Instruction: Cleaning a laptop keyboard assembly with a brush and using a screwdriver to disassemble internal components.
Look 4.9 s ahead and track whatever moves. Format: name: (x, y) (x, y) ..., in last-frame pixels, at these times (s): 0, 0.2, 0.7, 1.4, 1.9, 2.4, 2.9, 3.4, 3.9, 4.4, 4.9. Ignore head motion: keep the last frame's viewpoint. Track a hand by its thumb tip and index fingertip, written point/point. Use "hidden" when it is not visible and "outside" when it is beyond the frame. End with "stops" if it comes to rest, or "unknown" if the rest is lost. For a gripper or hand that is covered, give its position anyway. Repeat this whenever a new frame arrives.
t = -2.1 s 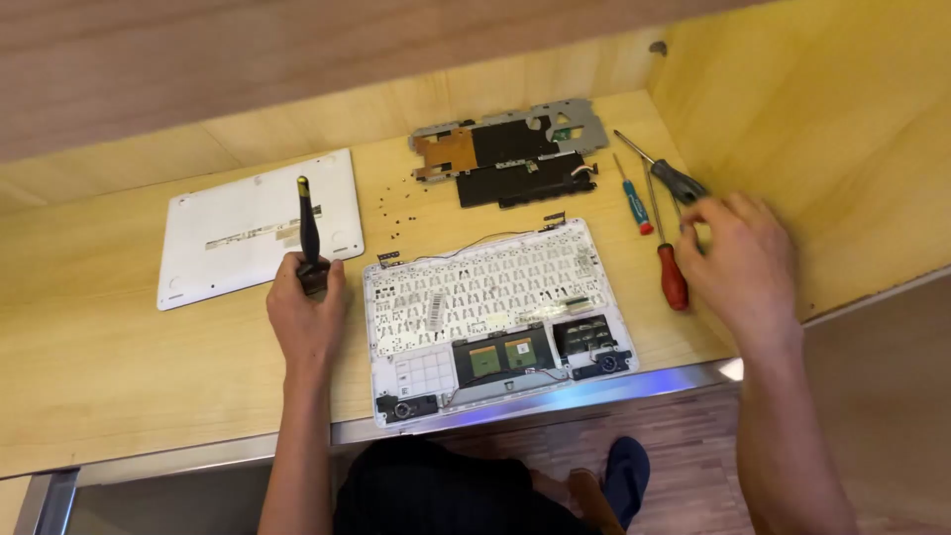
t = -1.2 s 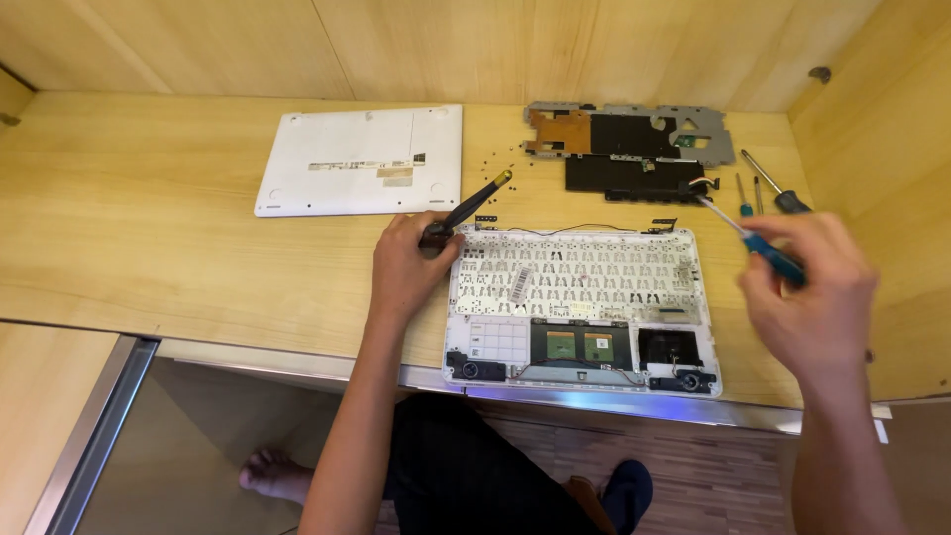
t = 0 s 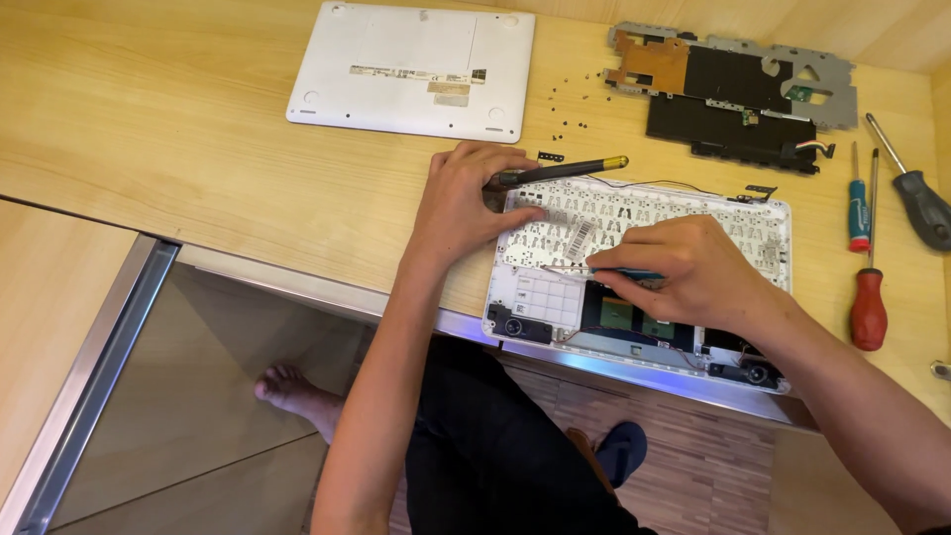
black brush with yellow tip: (550, 172) (559, 178) (557, 191) stops
left hand: (538, 219)/(535, 168) (542, 221)/(538, 170) (546, 220)/(541, 186) stops
right hand: (599, 271)/(596, 273) (593, 278)/(588, 279) (616, 287)/(599, 275) (629, 293)/(567, 280) (624, 299)/(569, 287) (628, 301)/(571, 287) (629, 299)/(573, 287) (621, 298)/(563, 290) (616, 296)/(562, 282) (617, 291)/(562, 280) (605, 291)/(554, 281)

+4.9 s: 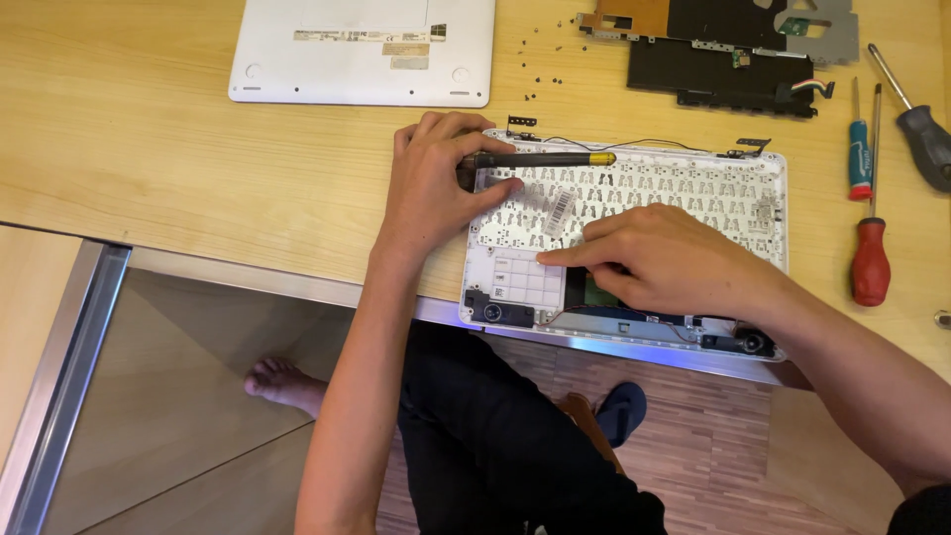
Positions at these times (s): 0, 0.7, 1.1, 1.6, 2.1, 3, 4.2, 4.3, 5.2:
right hand: (589, 267)/(535, 259) (598, 262)/(542, 260) (592, 258)/(540, 259) (596, 266)/(544, 260) (592, 269)/(542, 262) (581, 267)/(535, 260) (568, 264)/(519, 259) stops

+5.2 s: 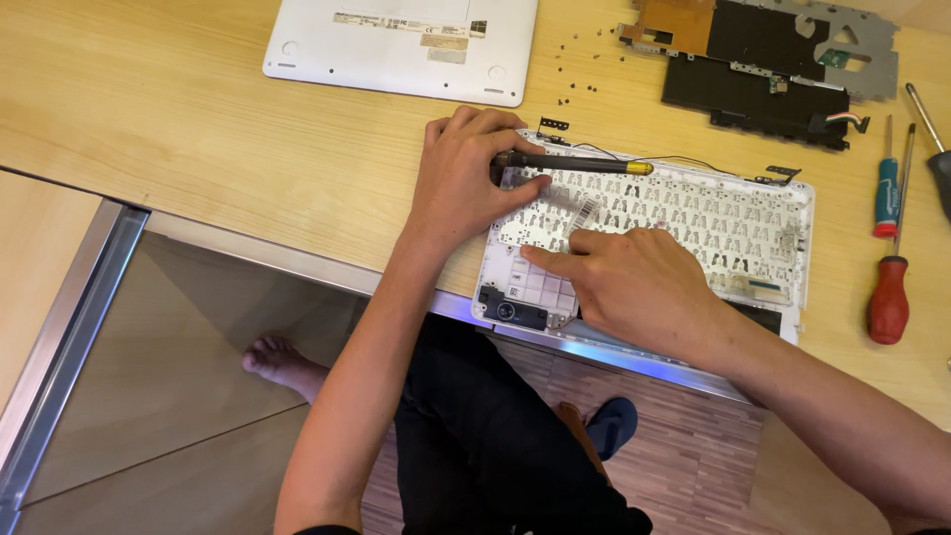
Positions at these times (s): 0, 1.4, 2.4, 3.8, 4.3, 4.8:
right hand: (581, 271)/(535, 257) (574, 265)/(528, 254) (579, 264)/(532, 248) (635, 281)/(587, 264) (636, 291)/(584, 267) (638, 291)/(590, 271)

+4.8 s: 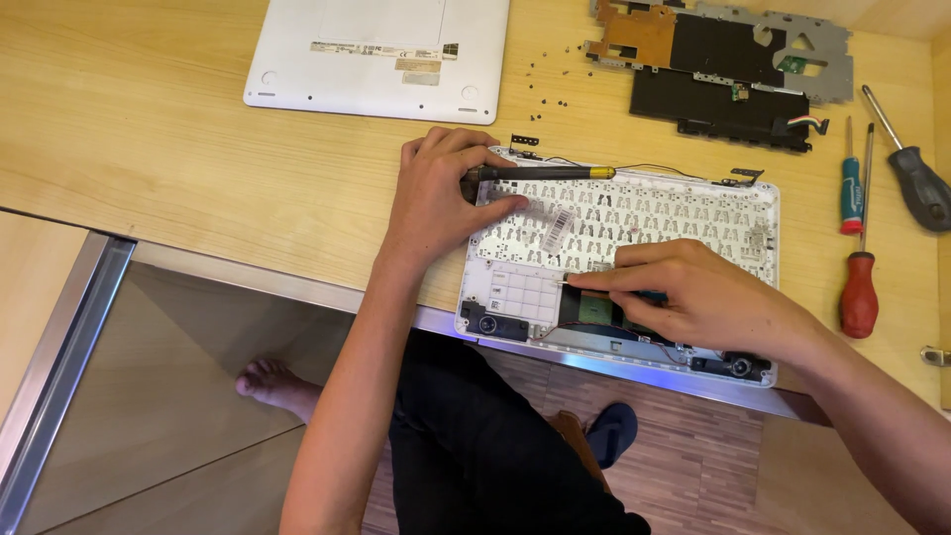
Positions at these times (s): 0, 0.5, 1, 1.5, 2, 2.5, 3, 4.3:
right hand: (612, 296)/(564, 279) (602, 290)/(553, 276) (609, 288)/(569, 283) (605, 288)/(565, 281) (597, 287)/(558, 280) stops

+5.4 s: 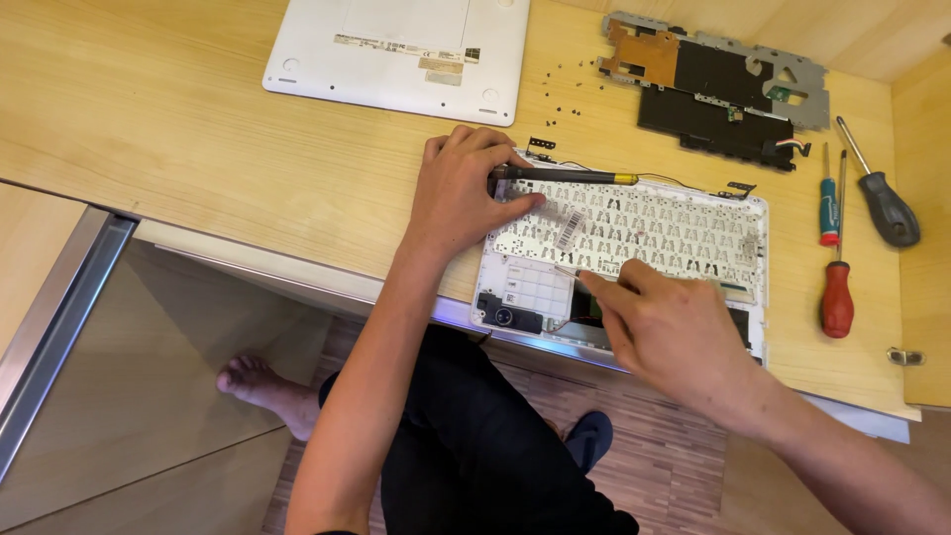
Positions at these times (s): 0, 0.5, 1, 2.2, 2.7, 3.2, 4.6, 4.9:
teal screwdriver with long shaft: (603, 287) (594, 316) (596, 322) hidden hidden hidden (614, 313) (613, 315)
left hand: (536, 203)/(527, 173) (544, 220)/(504, 176) (538, 219)/(515, 165) stops
right hand: (605, 305)/(587, 290) (630, 353)/(588, 292) (617, 366)/(585, 296) (588, 336)/(587, 347) (589, 349)/(571, 298) (633, 326)/(607, 316) (624, 339)/(589, 305) (624, 345)/(589, 303)

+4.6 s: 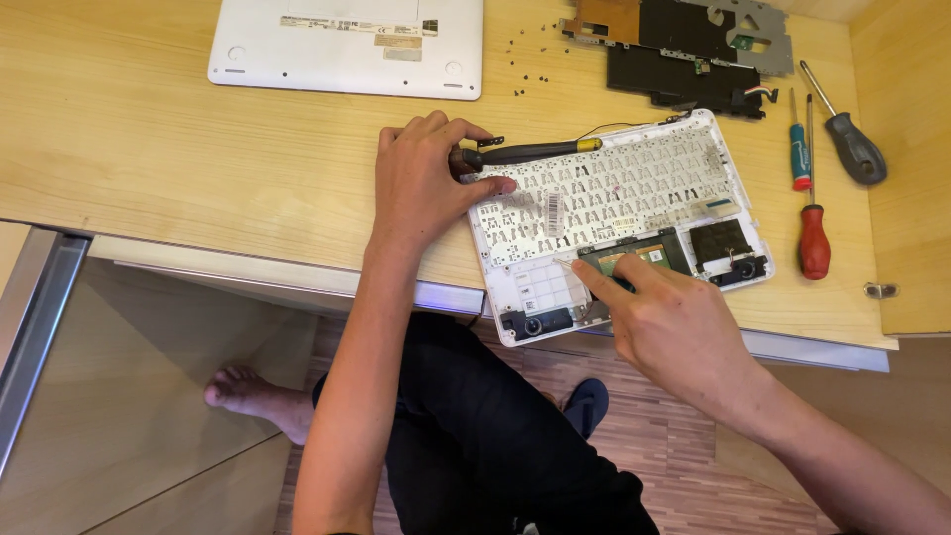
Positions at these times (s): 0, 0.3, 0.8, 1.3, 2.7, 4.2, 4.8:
teal screwdriver with long shaft: (606, 279) (605, 281) (602, 285) (592, 278) (622, 223) hidden (592, 292)
right hand: (619, 303)/(580, 274) (619, 310)/(579, 272) (619, 317)/(580, 276) (616, 316)/(580, 263) (616, 246)/(581, 243) (623, 283)/(563, 267) (625, 330)/(578, 272)

